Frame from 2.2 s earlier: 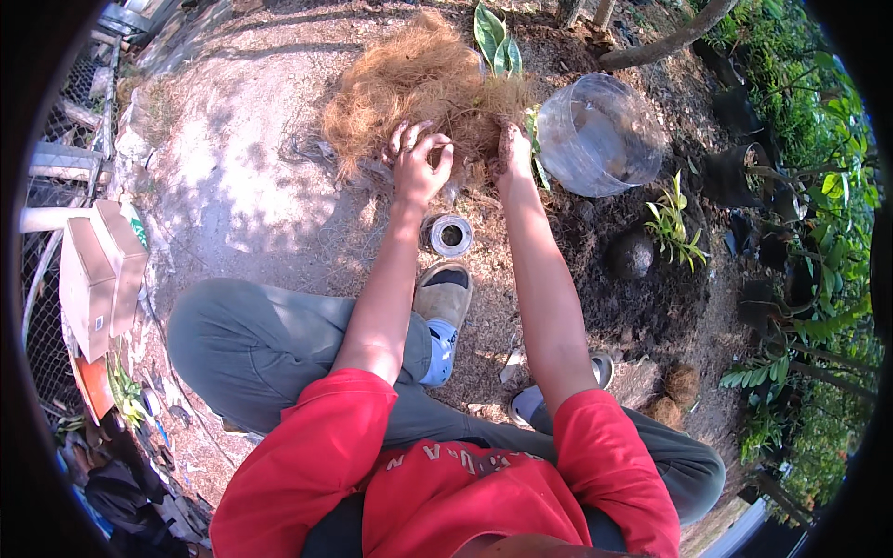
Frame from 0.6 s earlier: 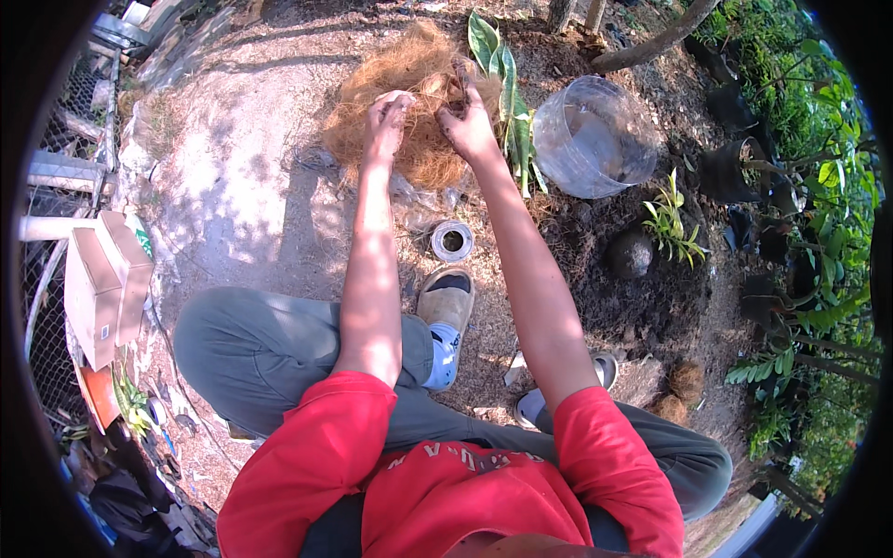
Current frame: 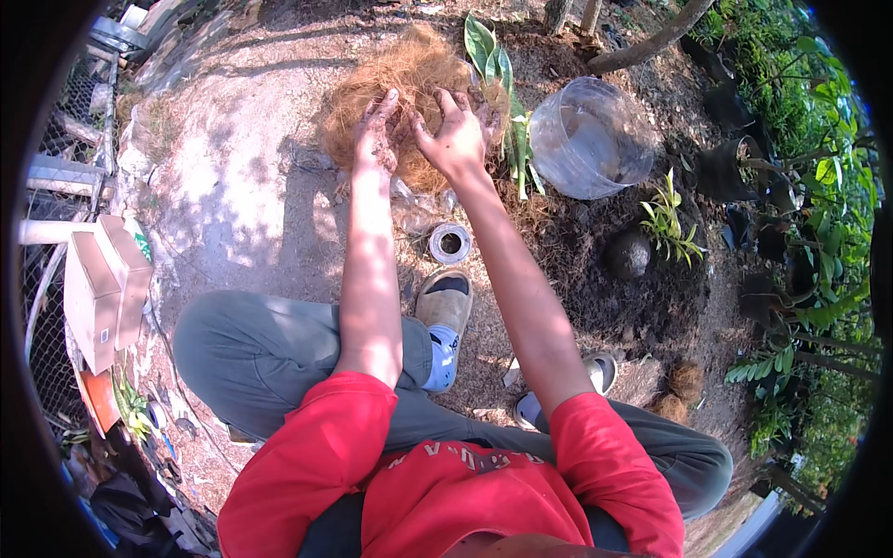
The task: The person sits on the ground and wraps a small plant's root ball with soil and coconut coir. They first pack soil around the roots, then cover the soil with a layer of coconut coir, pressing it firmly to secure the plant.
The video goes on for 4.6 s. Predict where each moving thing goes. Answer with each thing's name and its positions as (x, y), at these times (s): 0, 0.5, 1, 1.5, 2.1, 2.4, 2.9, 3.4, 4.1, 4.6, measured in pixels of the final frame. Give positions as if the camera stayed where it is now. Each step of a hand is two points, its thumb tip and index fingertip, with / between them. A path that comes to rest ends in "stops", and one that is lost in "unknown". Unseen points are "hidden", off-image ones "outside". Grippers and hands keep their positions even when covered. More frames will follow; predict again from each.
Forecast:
loose wad of coconut coir: hidden hidden hidden hidden hidden hidden hidden hidden (492, 87) (590, 83)
left hand: (386, 102)/(388, 93) (354, 113)/(371, 102) (385, 111)/(383, 108) (402, 147)/(353, 124) (406, 149)/(354, 131) (406, 140)/(367, 115) (407, 141)/(379, 123) (397, 139)/(374, 130) (383, 139)/(374, 137) (388, 116)/(362, 113)
right hand: (419, 122)/(449, 90) (446, 86)/(455, 96) (441, 105)/(466, 89) (465, 141)/(524, 125) (446, 126)/(489, 109) (443, 127)/(470, 125) (457, 121)/(470, 108) (421, 136)/(466, 123) (467, 105)/(479, 98) (596, 75)/(601, 65)

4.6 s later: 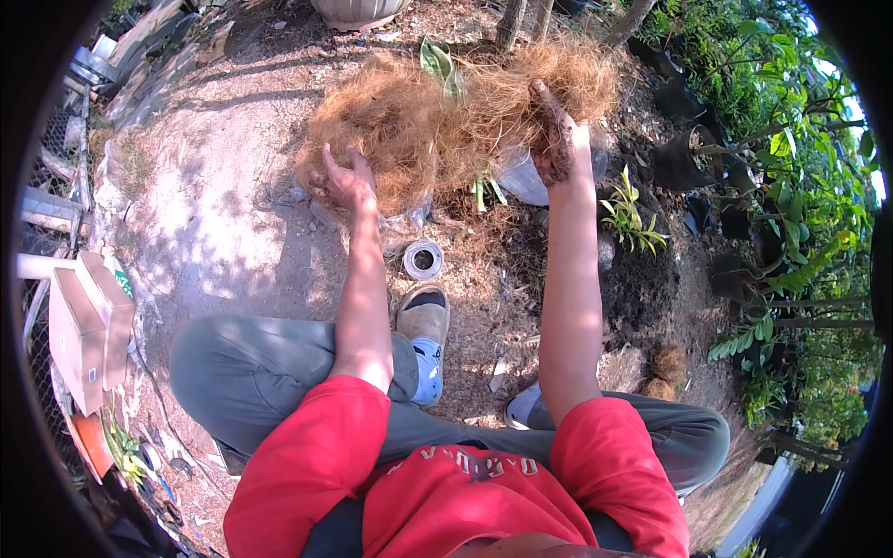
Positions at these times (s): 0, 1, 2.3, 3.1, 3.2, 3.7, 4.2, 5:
loose wad of coconut coir: (537, 95) (561, 191) (557, 214) (576, 205) (565, 212) (557, 161) (566, 161) (582, 176)
left hand: (353, 144)/(328, 143) (522, 152)/(533, 156) (507, 157)/(474, 138) (554, 181)/(523, 159) (540, 179)/(519, 156) (528, 121)/(534, 117) (547, 155)/(525, 120) (576, 172)/(548, 159)
right hand: (542, 87)/(546, 77) (604, 163)/(589, 145) (575, 199)/(579, 189) (618, 219)/(618, 198) (612, 215)/(614, 195) (642, 232)/(634, 209) (619, 214)/(616, 210) (616, 214)/(627, 198)

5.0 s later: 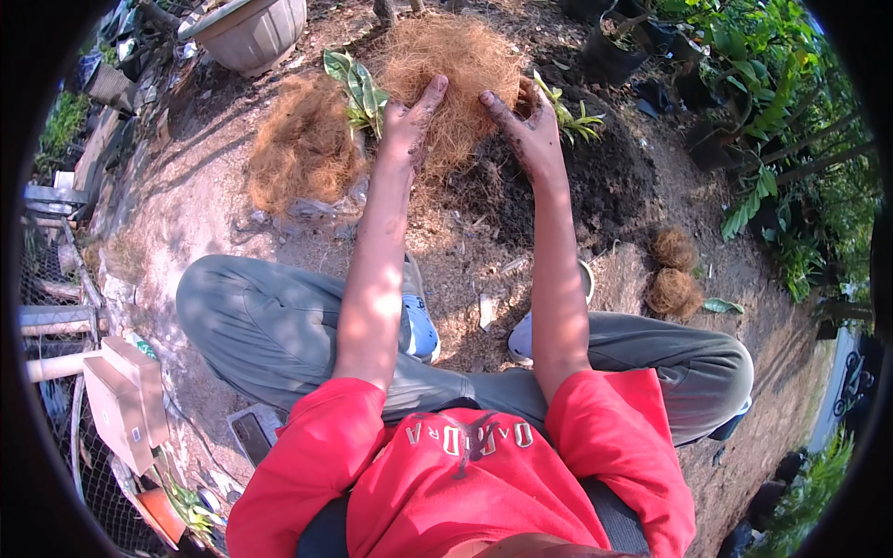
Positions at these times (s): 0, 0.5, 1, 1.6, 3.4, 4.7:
loose wad of coconut coir: (449, 84) (474, 95) (454, 98) (457, 102) (485, 76) (466, 90)
left hand: (440, 83)/(428, 89) (470, 102)/(428, 85) (452, 81)/(439, 91) (432, 79)/(432, 89) (453, 85)/(429, 79) (428, 84)/(426, 95)
right hand: (487, 96)/(501, 81) (537, 87)/(538, 87) (474, 118)/(479, 105) (513, 92)/(514, 91) (555, 87)/(550, 80) (534, 85)/(524, 87)

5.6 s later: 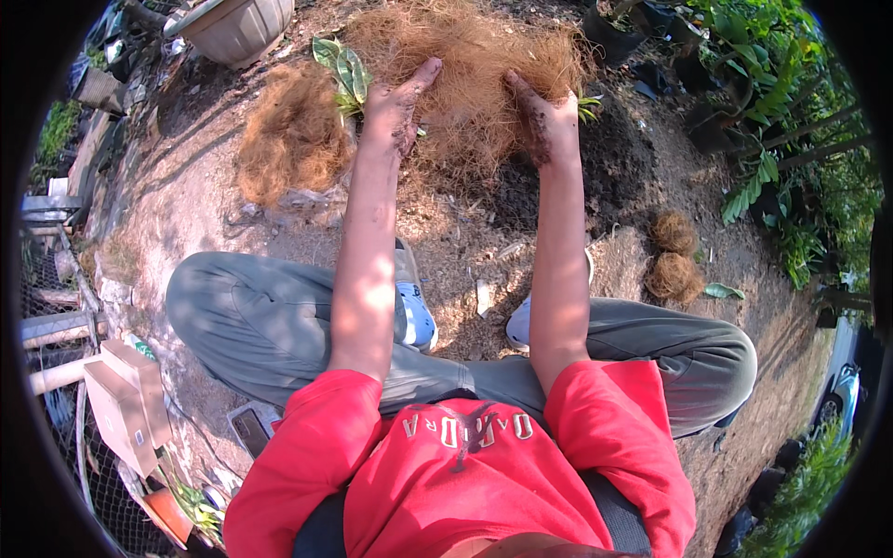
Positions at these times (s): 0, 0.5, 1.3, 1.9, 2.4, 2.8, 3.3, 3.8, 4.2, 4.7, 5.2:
loose wad of coconut coir: (467, 84) (462, 100) (462, 98) (470, 99) (478, 95) (454, 126) (456, 119) (443, 116) (431, 113) (424, 125) (439, 115)
left hand: (436, 67)/(422, 66) (428, 92)/(398, 83) (454, 94)/(421, 80) (446, 82)/(415, 72) (407, 67)/(425, 66) (376, 88)/(428, 73) (368, 99)/(415, 79) unknown
right hand: (514, 76)/(528, 63) (503, 97)/(509, 79) (503, 82)/(511, 73) (527, 79)/(541, 70) (538, 77)/(545, 72) (489, 96)/(505, 82) (527, 84)/(530, 78) (542, 83)/(546, 63) (444, 114)/(465, 78) (420, 147)/(450, 87) (420, 131)/(435, 98)

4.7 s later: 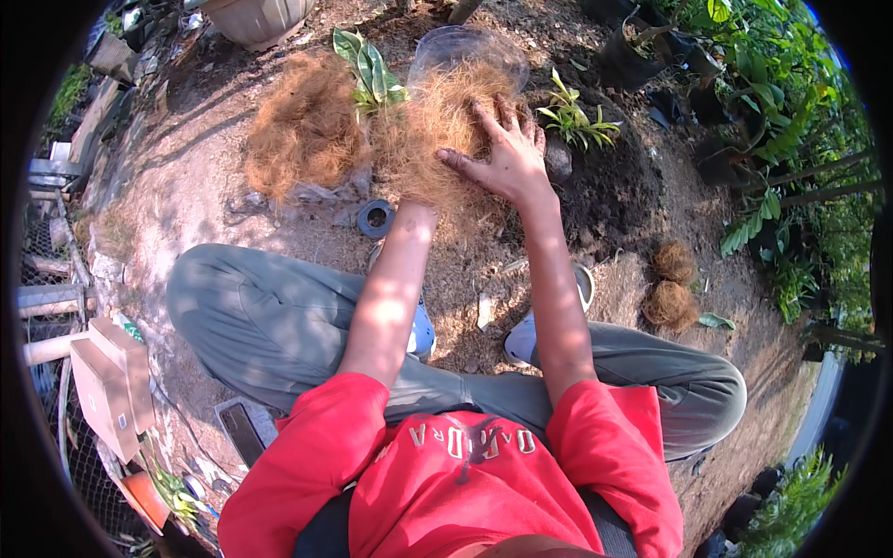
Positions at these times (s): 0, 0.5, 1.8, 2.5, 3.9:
loose wad of coconut coir: (449, 134) (466, 125) (442, 146) (442, 146) (483, 149)
small plant with soil root ball: (565, 139) (565, 139) (566, 135) (550, 139) (476, 104)
right hand: (443, 156)/(479, 98) (445, 140)/(463, 108) (533, 156)/(580, 152) (522, 165)/(564, 152) (464, 120)/(486, 91)

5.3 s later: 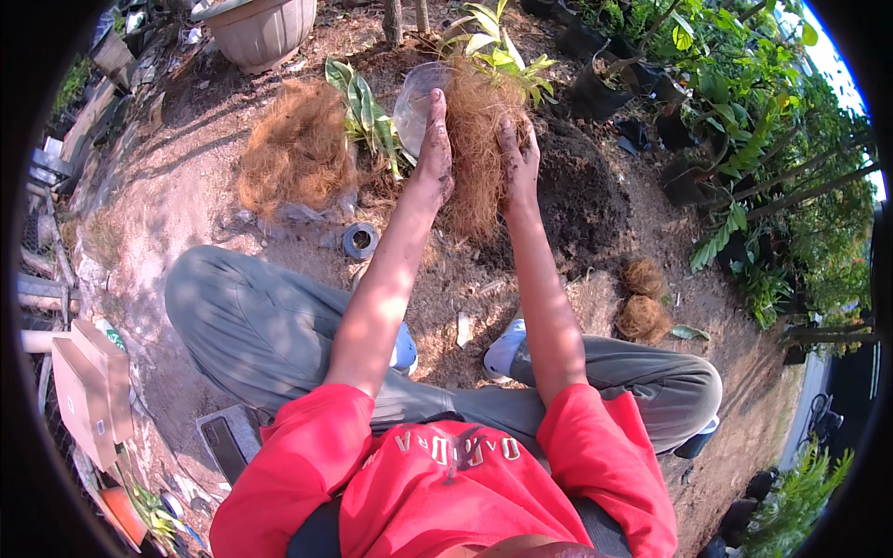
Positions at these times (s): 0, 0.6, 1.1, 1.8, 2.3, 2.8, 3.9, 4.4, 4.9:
loose wad of coconut coir: (477, 144) (497, 148) (500, 133) (466, 145) (452, 130) (467, 128) (462, 110) (493, 121) (494, 138)
small plant with soil root ball: (484, 105) (500, 106) (500, 98) (443, 112) (422, 117) (429, 119) (437, 105) (473, 102) (491, 114)
left hand: (432, 94)/(461, 91) (490, 112)/(494, 107) (499, 114)/(474, 82) (436, 113)/(451, 110) (400, 100)/(428, 95) (410, 110)/(436, 100) (423, 102)/(451, 93) (478, 121)/(471, 103) (474, 114)/(453, 88)
right hand: (504, 122)/(507, 110) (520, 123)/(518, 109) (496, 123)/(524, 103) (521, 111)/(511, 101) (453, 180)/(503, 144) (506, 116)/(520, 105) (490, 118)/(507, 98) (496, 134)/(515, 93) (519, 125)/(494, 110)

